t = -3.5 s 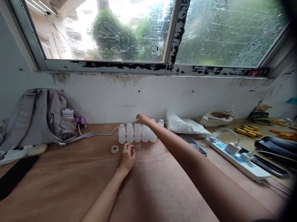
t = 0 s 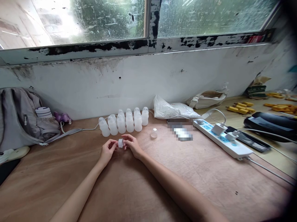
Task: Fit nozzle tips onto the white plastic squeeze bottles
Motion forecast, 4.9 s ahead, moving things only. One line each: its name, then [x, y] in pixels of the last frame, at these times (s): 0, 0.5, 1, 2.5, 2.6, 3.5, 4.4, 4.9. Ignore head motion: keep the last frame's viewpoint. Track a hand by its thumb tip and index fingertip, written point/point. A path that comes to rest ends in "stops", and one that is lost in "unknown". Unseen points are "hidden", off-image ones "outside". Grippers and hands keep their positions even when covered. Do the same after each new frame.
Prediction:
right hand: [124, 141]/[122, 137] [120, 142]/[121, 141] [121, 143]/[121, 143] [121, 144]/[120, 142] [121, 143]/[119, 143] [121, 144]/[119, 143] [121, 145]/[121, 148] [122, 145]/[120, 146]

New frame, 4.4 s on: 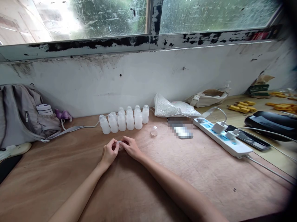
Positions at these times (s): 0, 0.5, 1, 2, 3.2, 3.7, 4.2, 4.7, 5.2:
right hand: [122, 143]/[121, 145] [122, 143]/[120, 144] [123, 139]/[119, 137] [121, 141]/[119, 142] stops

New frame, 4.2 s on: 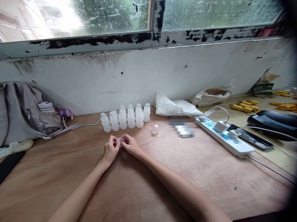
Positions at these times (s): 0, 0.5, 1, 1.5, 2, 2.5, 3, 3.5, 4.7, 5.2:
clear nozzle tip: hidden hidden hidden [121, 142] [121, 145] [121, 142] [122, 142] [126, 141] stops
white plastic bottle: hidden hidden hidden hidden hidden hidden hidden hidden [113, 113] [110, 96]
left hand: [119, 141]/[118, 141] [121, 141]/[118, 142] [121, 141]/[118, 141] [121, 143]/[119, 140] [121, 141]/[120, 141] [121, 141]/[118, 140] [122, 143]/[117, 142] [121, 142]/[121, 138] [118, 109]/[117, 108] [110, 87]/[109, 86]
right hand: [122, 142]/[120, 141] [122, 142]/[121, 142] [122, 142]/[121, 141] [123, 143]/[122, 140] [122, 141]/[124, 141] [123, 138]/[122, 137] [123, 139]/[123, 140] [126, 134]/[127, 137] stops

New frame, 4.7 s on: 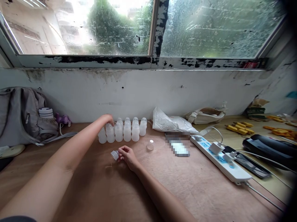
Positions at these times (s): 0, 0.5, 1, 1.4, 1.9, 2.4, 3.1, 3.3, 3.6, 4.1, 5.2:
white screw collar ring: [115, 155] [115, 154] [129, 147] [123, 147] [120, 147] [123, 146] [123, 143] [117, 141] [118, 140] [120, 143] [124, 147]
clear nozzle tip: [118, 154] [119, 153] [132, 146] [126, 143] [121, 143] [126, 142] [125, 139] [119, 137] [120, 137] [123, 141] [126, 144]
white plastic bottle: [110, 124] [109, 108] [121, 155] [122, 156] [120, 156] [119, 166] [120, 160] [115, 149] [113, 152] [117, 151] [121, 159]
left hand: [116, 121]/[115, 119] [110, 100]/[109, 98] [122, 150]/[125, 142] [124, 154]/[119, 144] [126, 159]/[125, 150] [123, 167]/[126, 165] [127, 161]/[126, 157] [118, 152]/[115, 147] [119, 151]/[119, 148] [120, 155]/[118, 149] [126, 162]/[126, 157]
right hand: [119, 149]/[120, 151] [120, 148]/[120, 150] [136, 141]/[134, 145] [129, 139]/[127, 142] [116, 152]/[117, 146] [125, 151]/[122, 143] [119, 147]/[122, 142] [119, 141]/[119, 137] [122, 142]/[121, 132] [118, 144]/[120, 141] [117, 146]/[119, 146]

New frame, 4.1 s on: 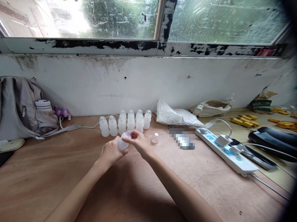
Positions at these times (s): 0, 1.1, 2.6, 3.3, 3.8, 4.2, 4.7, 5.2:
white screw collar ring: [126, 137] [130, 141] [130, 141] [128, 141] [127, 141] [133, 148] [134, 157] [136, 153]
clear nozzle tip: [129, 134] [133, 138] [133, 138] [132, 139] [131, 139] [139, 147] [141, 156] [142, 151]
white plastic bottle: [122, 144] [127, 153] [122, 146] [120, 145] [118, 145] [119, 150] [117, 162] [123, 156]
clear dome cap: [155, 139] [155, 139] [140, 133] [133, 138] [132, 139] [139, 147] [141, 156] [142, 151]
left hand: [125, 149]/[123, 142] [132, 156]/[131, 151] [129, 151]/[125, 141] [127, 150]/[124, 141] [125, 150]/[123, 140] [126, 158]/[128, 144] [124, 170]/[126, 151] [130, 166]/[132, 148]
right hand: [124, 138]/[125, 134] [123, 140]/[125, 140] [142, 126]/[143, 134] [134, 131]/[135, 138] [134, 133]/[134, 138] [133, 129]/[128, 140] [133, 136]/[129, 148] [131, 139]/[134, 145]

